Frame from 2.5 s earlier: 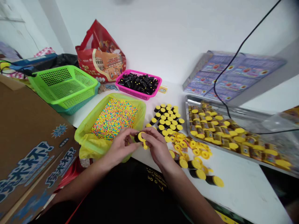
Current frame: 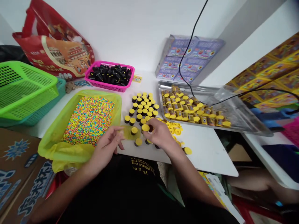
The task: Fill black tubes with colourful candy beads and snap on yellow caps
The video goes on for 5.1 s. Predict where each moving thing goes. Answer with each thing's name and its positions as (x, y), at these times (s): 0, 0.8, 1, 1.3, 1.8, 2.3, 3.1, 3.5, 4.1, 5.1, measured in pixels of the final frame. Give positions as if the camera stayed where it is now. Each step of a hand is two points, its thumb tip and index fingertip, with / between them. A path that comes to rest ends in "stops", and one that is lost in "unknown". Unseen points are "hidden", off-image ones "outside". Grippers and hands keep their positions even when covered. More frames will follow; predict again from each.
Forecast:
black tube: hidden hidden hidden hidden (98, 108) (86, 117) (94, 128) (106, 127) (113, 133) (93, 132)
yellow cap: hidden hidden hidden hidden hidden hidden hidden hidden (127, 128) (98, 127)
left hand: (124, 132)/(124, 129) (92, 119)/(89, 126) (93, 121)/(90, 128) (92, 120)/(89, 126) (65, 114)/(70, 118) (88, 124)/(84, 114) (100, 131)/(93, 122) (112, 130)/(105, 123) (118, 134)/(115, 129) (102, 131)/(98, 128)
right hand: (143, 132)/(145, 130) (127, 95)/(128, 97) (122, 81)/(121, 78) (117, 78)/(118, 74) (96, 112)/(97, 107) (82, 115)/(88, 116) (169, 127)/(170, 127) (161, 130)/(159, 128) (128, 127)/(129, 125) (94, 123)/(99, 127)

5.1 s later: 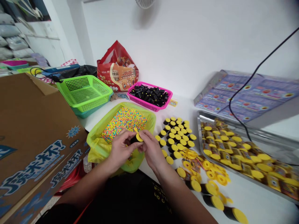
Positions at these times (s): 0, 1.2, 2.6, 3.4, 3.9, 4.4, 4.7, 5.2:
black tube: (134, 139) (134, 141) (135, 143) (161, 124) hidden hidden hidden hidden
yellow cap: (139, 137) (134, 137) (138, 138) (161, 121) hidden hidden hidden hidden
black tube: hidden hidden hidden hidden hidden (160, 97) (136, 125) (134, 128)
left hand: (142, 142)/(139, 138) (134, 133)/(131, 140) (136, 134)/(132, 141) (127, 129)/(126, 131) (127, 131)/(128, 138) (116, 123)/(117, 130) (114, 124)/(115, 129) (113, 124)/(113, 130)
right hand: (138, 132)/(139, 137) (134, 132)/(135, 136) (137, 142)/(135, 136) (162, 123)/(162, 122) (160, 102)/(159, 101) (155, 98)/(158, 99) (136, 128)/(134, 125) (134, 131)/(133, 130)

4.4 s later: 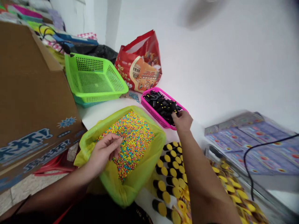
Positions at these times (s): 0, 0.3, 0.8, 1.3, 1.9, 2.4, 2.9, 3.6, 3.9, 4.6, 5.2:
black tube: (178, 114) (141, 139) (137, 140) (140, 153) (156, 184) (167, 199) (162, 196) (166, 201) (166, 201) (160, 200) (146, 185)
yellow cap: hidden hidden hidden hidden hidden hidden hidden hidden hidden (171, 208) (156, 190)
left hand: (124, 138)/(121, 144) (120, 138)/(119, 144) (118, 138)/(117, 143) (134, 161)/(141, 148) (160, 195)/(157, 181) (173, 216)/(167, 198) (168, 213)/(160, 192) (172, 220)/(166, 201) (172, 220)/(165, 201) (165, 211)/(162, 204) (148, 189)/(149, 192)
right hand: (173, 114)/(175, 115) (140, 141)/(139, 137) (136, 144)/(136, 142) (137, 163)/(140, 149) (216, 218)/outside outside outside outside/(203, 219) outside (175, 206)/(165, 195) (158, 185)/(155, 183)

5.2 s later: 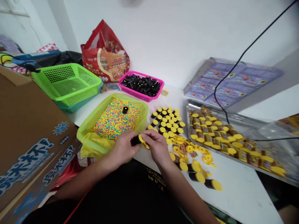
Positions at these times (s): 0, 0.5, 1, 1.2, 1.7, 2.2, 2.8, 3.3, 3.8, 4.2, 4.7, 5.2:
black tube: (136, 141) (133, 140) (130, 136) (128, 133) (129, 133) (128, 135) (125, 131) (129, 134) (140, 127) (151, 118) hidden hidden
yellow cap: (142, 139) (138, 138) (135, 133) (133, 131) (132, 131) (130, 133) (125, 127) (130, 130) (144, 124) (152, 116) hidden hidden
left hand: (139, 143)/(139, 143) (136, 140)/(137, 142) (134, 138)/(136, 137) (135, 136)/(135, 131) (130, 124)/(127, 130) (128, 126)/(124, 133) (123, 123)/(123, 130) (132, 129)/(128, 135) (136, 127)/(135, 129) (116, 119)/(114, 127) (113, 117)/(112, 125) (99, 117)/(100, 119)
right hand: (141, 134)/(141, 136) (138, 133)/(137, 134) (134, 130)/(133, 130) (132, 127)/(133, 128) (127, 123)/(130, 126) (126, 126)/(129, 128) (128, 128)/(126, 126) (128, 131)/(130, 129) (140, 125)/(141, 123) (149, 118)/(151, 114) (141, 109)/(141, 107) (123, 113)/(121, 110)

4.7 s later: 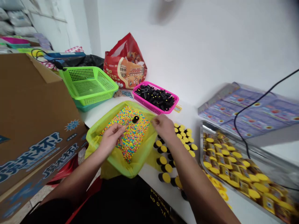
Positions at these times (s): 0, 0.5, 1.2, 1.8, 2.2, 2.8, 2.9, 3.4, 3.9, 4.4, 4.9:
black tube: (135, 119) (132, 118) (131, 125) (139, 140) (146, 144) (155, 150) (156, 150) (154, 155) (147, 149) (151, 151) (150, 153)
yellow cap: hidden hidden hidden hidden hidden hidden hidden (181, 164) (152, 147) stops
left hand: (126, 126)/(123, 133) (112, 123)/(111, 124) (114, 124)/(113, 127) (141, 143)/(137, 137) unknown
right hand: (153, 121)/(152, 119) (133, 121)/(132, 118) (128, 132)/(130, 124) (198, 163)/(198, 163) (224, 200)/(224, 198) (218, 190)/(224, 197) (221, 191)/(225, 198) (184, 169)/(183, 164) (150, 142)/(154, 146) (152, 141)/(151, 146) (150, 139)/(151, 146)

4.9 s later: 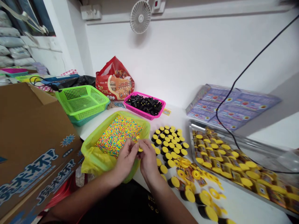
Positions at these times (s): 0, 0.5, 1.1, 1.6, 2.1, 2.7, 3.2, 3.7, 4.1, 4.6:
black tube: (138, 152) (131, 150) (134, 147) (135, 150) (154, 129) hidden hidden hidden hidden hidden
yellow cap: (140, 148) (132, 145) (135, 144) (138, 146) (155, 126) hidden hidden hidden hidden hidden
black tube: hidden hidden hidden hidden hidden hidden hidden (130, 128) (126, 136) (125, 140)
left hand: (140, 142)/(135, 150) (132, 139)/(129, 148) (133, 138)/(133, 145) (134, 142)/(133, 146) (134, 145)/(132, 151) (127, 140)/(126, 151) (118, 135)/(118, 142) (112, 134)/(112, 138) (117, 138)/(115, 138) (129, 143)/(127, 137)
right hand: (138, 141)/(140, 146) (133, 141)/(133, 142) (131, 147)/(134, 140) (136, 148)/(136, 145) (154, 128)/(154, 125) (159, 115)/(157, 114) (150, 112)/(151, 110) (127, 131)/(128, 129) (118, 130)/(126, 134) (125, 139)/(126, 135)

